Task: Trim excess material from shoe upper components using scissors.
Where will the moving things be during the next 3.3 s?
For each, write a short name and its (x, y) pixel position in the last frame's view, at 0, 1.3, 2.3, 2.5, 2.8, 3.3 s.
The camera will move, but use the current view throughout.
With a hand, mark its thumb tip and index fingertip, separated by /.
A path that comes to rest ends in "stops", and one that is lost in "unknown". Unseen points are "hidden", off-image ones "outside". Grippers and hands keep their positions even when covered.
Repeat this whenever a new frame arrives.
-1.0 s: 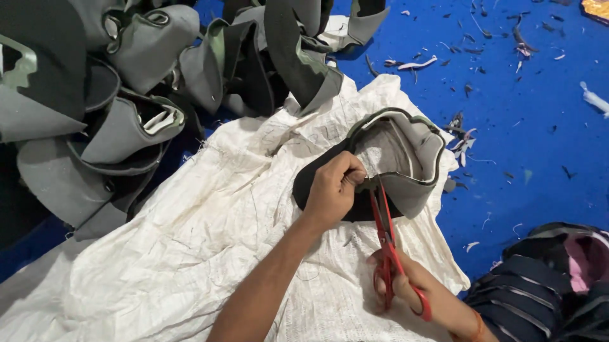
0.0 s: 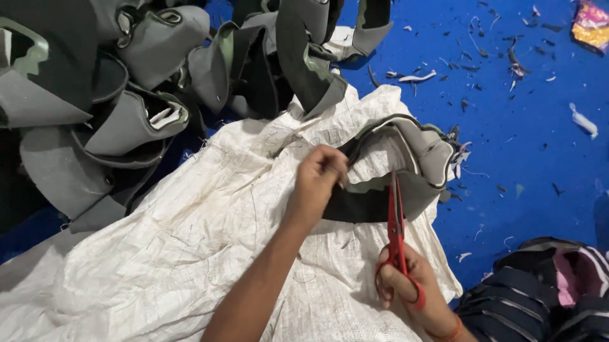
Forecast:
red-handled scissors: (397, 242) (360, 193) (479, 139) (504, 118) (339, 151) (337, 151)
grey and black shoe upper: (385, 174) (364, 168) (372, 144) (336, 135) (248, 191) (258, 194)
left hand: (351, 162)/(351, 169) (330, 137)/(328, 136) (362, 168)/(332, 149) (346, 198)/(340, 165) (233, 218)/(247, 184) (255, 208)/(259, 191)
right hand: (384, 267)/(379, 262) (362, 208)/(350, 199) (406, 180)/(438, 133) (387, 159)/(446, 106) (289, 197)/(295, 162) (290, 194)/(303, 154)

